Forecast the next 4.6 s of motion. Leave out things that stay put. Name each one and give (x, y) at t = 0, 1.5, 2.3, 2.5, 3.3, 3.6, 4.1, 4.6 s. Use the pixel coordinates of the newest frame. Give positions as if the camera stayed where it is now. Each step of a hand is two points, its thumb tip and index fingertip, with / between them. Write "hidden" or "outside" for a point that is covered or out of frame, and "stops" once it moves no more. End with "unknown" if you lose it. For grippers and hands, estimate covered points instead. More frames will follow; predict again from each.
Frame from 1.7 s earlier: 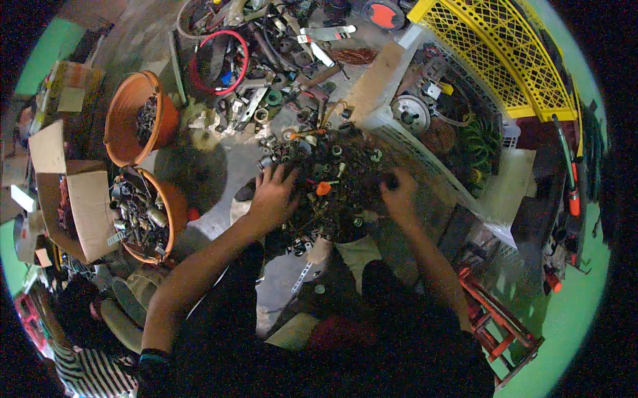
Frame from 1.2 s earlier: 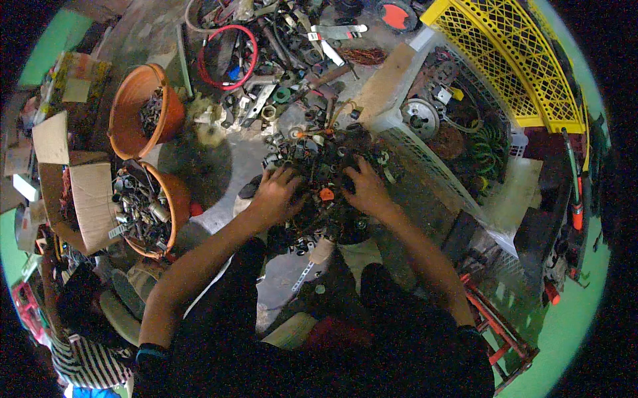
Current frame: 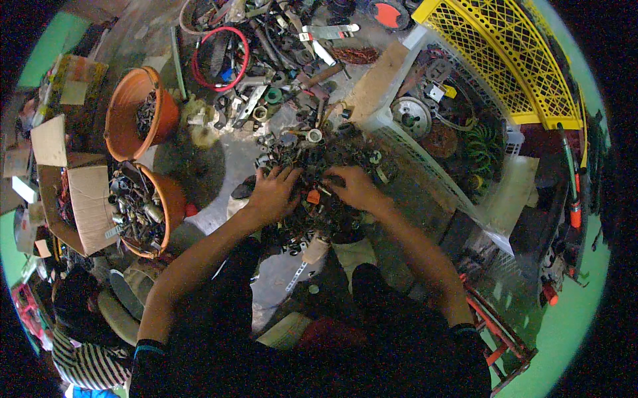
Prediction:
dark round metal part: hidden (386, 179) (463, 166) (468, 164) (495, 189) hidden hidden hidden
right hand: (329, 183)/(326, 170) (377, 182)/(384, 166) (456, 169)/(463, 147) (458, 162)/(474, 149) (484, 175)/(491, 175) (385, 211)/(391, 202) (471, 187)/(485, 185) (456, 184)/(461, 181)

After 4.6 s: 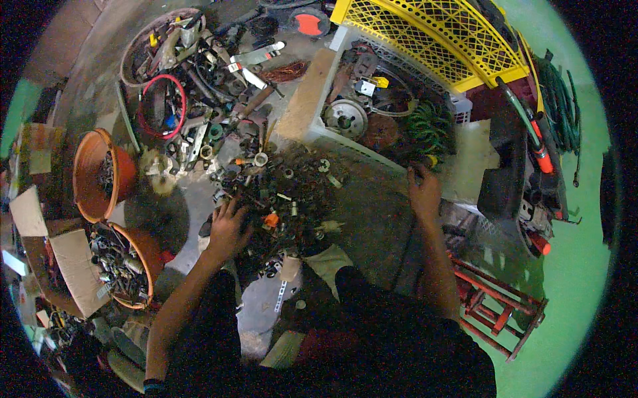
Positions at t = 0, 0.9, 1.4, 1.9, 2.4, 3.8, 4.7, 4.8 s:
flat pale metal bracket: (198, 141) (198, 141) (198, 141) (198, 141) (198, 141) (198, 141) (181, 168) (174, 169)
left hand: (250, 228)/(246, 206) (252, 230)/(249, 209) (244, 221)/(237, 201) (243, 202)/(224, 187) (190, 164)/(167, 154) (204, 170)/(206, 166) (140, 169)/(153, 167) (136, 172)/(152, 170)
right hand: (411, 170)/(416, 165) (309, 195)/(308, 165) (327, 204)/(325, 178) (315, 205)/(312, 184) (315, 202)/(312, 188) (327, 209)/(324, 198) stops

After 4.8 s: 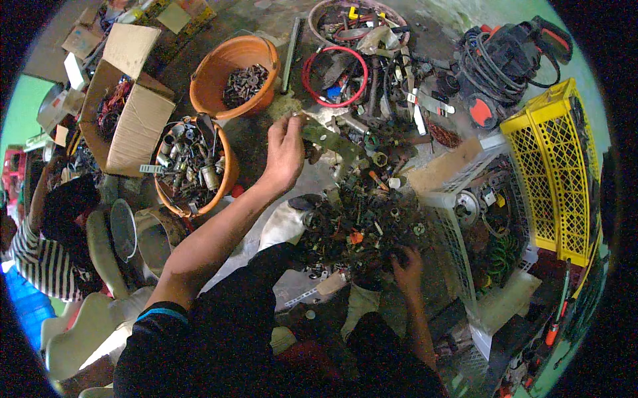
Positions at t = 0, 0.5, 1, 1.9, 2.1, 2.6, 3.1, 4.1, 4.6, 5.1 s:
flat pale metal bracket: (332, 141) (378, 204) (526, 224) (516, 216) stops
cream plastic fuel filter: hidden (352, 155) (352, 155) (352, 155) (349, 159) (387, 198) (383, 236) (381, 219) (372, 196) (375, 231)
left hand: (297, 114)/(308, 124) (345, 157)/(354, 173) (345, 161)/(349, 166) (339, 172)/(344, 145) (341, 170)/(339, 145) (371, 215)/(377, 191) (367, 238)/(374, 229) (364, 214)/(366, 207) (353, 189)/(356, 189) (363, 224)/(364, 217)
right hand: (394, 258)/(401, 247) (384, 246)/(394, 232) (520, 258)/(520, 256) (372, 242)/(378, 225) (372, 248)/(376, 234) (381, 244)/(393, 226) (372, 251)/(379, 237) (420, 235)/(391, 228) (445, 237)/(406, 218) (374, 248)/(378, 235)

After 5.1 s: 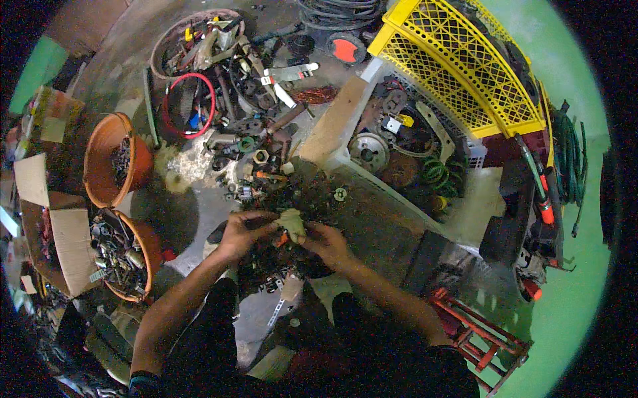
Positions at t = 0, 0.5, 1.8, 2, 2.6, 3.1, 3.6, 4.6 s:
cream plastic fuel filter: (292, 224) (385, 152) (360, 152) stops
short metal bushing: hidden hidden (313, 206) (308, 209) (306, 215) (298, 221) (312, 221) (292, 252)
left hand: (273, 226)/(273, 218) (256, 212)/(255, 206) (250, 220)/(244, 205) (243, 215)/(241, 205) (255, 216)/(252, 210) (259, 206)/(266, 210) (192, 217)/(201, 217) (280, 251)/(276, 238)
right hand: (301, 240)/(302, 224) (389, 168)/(396, 158) (313, 214)/(316, 199) (311, 217)/(314, 199) (309, 222)/(312, 206) (301, 230)/(303, 210) (313, 230)/(314, 212) (287, 260)/(288, 236)

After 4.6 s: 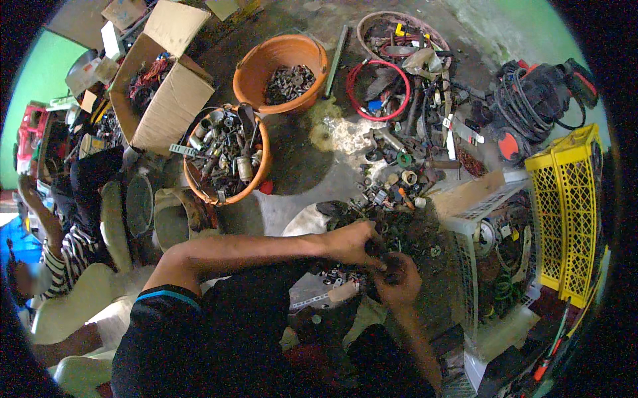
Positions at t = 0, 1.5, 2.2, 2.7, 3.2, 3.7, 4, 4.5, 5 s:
small silver metal fitting: hidden hidden (365, 179) (360, 173) (281, 59) hidden hidden hidden hidden
left hand: (380, 262)/(382, 249) (357, 207)/(365, 190) (355, 167)/(362, 181) (349, 160)/(361, 176) (282, 64)/(300, 71) (375, 202)/(376, 201) (379, 233)/(380, 226) (376, 238)/(374, 230) (373, 241)/(373, 233)
right hand: (375, 271)/(392, 254) (389, 266)/(400, 257) (392, 267)/(400, 259) (391, 267)/(400, 259) (392, 267)/(400, 260) (406, 268)/(414, 256) (406, 268)/(415, 256) (390, 264)/(397, 253) (385, 262)/(396, 242)

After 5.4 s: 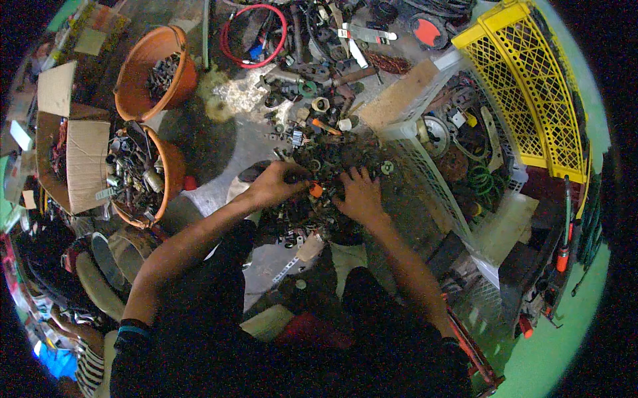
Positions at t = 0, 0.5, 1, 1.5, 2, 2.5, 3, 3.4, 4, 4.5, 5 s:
left hand: (307, 186)/(308, 179) (306, 188)/(307, 181) (308, 189)/(306, 183) (314, 196)/(314, 188) (289, 153)/(292, 162) (246, 117)/(252, 120) (257, 120)/(263, 118) (298, 193)/(300, 160) (297, 194)/(297, 159) stops
right hand: (337, 200)/(345, 174) (336, 200)/(344, 174) (337, 202)/(349, 177) (325, 205)/(331, 186) (337, 191)/(335, 171) (338, 196)/(338, 172) (338, 197)/(344, 178) (348, 203)/(353, 184) (364, 196)/(373, 183) (364, 195)/(368, 175) (361, 193)/(366, 184)

